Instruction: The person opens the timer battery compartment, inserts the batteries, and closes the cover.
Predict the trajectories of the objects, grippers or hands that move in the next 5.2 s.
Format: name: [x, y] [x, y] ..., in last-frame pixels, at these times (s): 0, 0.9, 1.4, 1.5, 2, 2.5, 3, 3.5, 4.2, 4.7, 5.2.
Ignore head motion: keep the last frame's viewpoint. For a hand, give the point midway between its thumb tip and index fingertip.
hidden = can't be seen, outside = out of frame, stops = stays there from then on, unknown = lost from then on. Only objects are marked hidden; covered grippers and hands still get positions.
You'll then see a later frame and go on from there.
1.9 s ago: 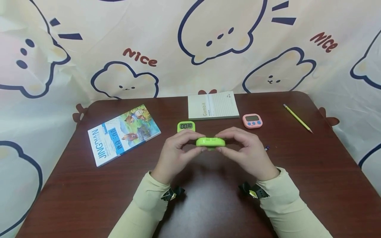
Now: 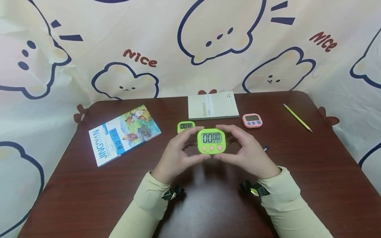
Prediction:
green digital timer: [211, 141] [215, 129] [216, 123] stops
left hand: [203, 143] [207, 129] [207, 123] [207, 123] [206, 123] [207, 123] [206, 123] [207, 125] [224, 131] [239, 132] [243, 128]
right hand: [212, 143] [216, 131] [217, 123] [216, 123] [215, 125] [214, 125] [216, 122] [218, 124] [238, 126] [255, 121] [255, 122]

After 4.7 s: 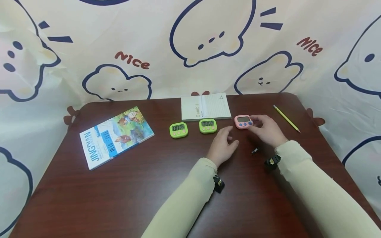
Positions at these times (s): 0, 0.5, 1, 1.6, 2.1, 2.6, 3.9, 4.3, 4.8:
pink digital timer: [243, 122] [243, 122] [244, 121] [246, 123] [245, 127] [238, 131] [207, 138] [206, 140] [208, 142]
left hand: [231, 133] [235, 130] [238, 131] [236, 130] [235, 132] [230, 133] [199, 140] [197, 141] [199, 145]
right hand: [246, 123] [246, 123] [245, 123] [247, 124] [246, 127] [239, 131] [209, 140] [207, 141] [208, 144]

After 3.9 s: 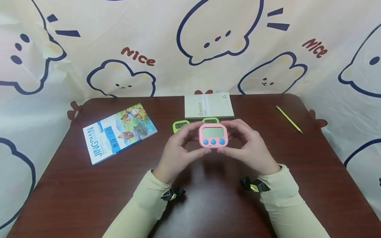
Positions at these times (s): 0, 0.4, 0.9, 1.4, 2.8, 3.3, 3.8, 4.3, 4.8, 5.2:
pink digital timer: [213, 136] [212, 137] [213, 140] [213, 141] [209, 141] [210, 139] [209, 141] [210, 144] [219, 149] [219, 150]
pink battery cover: hidden hidden hidden hidden hidden hidden [209, 133] [210, 135] [219, 141] [218, 141]
left hand: [204, 137] [202, 138] [205, 142] [203, 143] [200, 144] [201, 142] [203, 143] [206, 146] [215, 151] [216, 151]

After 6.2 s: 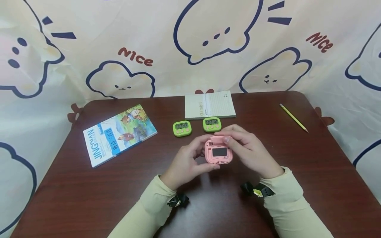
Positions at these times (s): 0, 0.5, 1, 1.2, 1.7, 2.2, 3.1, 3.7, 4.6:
pink digital timer: [218, 151] [215, 150] [211, 146] [210, 145] [209, 145] [208, 144] stops
pink battery cover: [220, 139] [227, 136] [234, 146] [233, 152] [236, 162] [238, 167] stops
small black battery: [262, 148] [262, 148] [262, 148] [262, 148] [262, 148] [262, 148] [260, 152] [249, 147] [224, 131]
left hand: [214, 152] [210, 151] [206, 147] [205, 146] [204, 146] [203, 146] stops
right hand: [215, 138] [228, 136] [235, 147] [233, 152] [236, 162] [238, 166] [258, 151] [249, 149] [228, 130]

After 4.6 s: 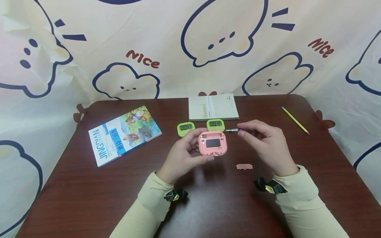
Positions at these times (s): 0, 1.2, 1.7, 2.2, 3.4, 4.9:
pink battery cover: [245, 167] [245, 167] [245, 167] [245, 167] [245, 167] [223, 134]
small black battery: [233, 130] [213, 135] [212, 138] stops
right hand: [234, 130] [217, 131] [217, 137] [217, 138] [234, 155] [223, 135]

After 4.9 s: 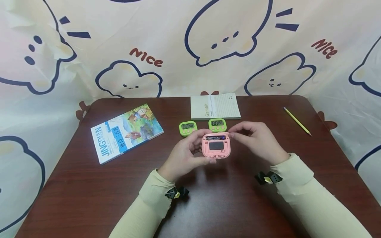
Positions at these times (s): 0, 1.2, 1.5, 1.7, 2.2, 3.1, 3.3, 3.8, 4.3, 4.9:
pink battery cover: [226, 133] [214, 135] [212, 132] [212, 132] [214, 134] [214, 135] hidden hidden hidden hidden
right hand: [226, 134] [214, 135] [211, 142] [212, 142] [213, 145] [213, 141] [213, 142] [210, 146] [211, 143] [214, 141]

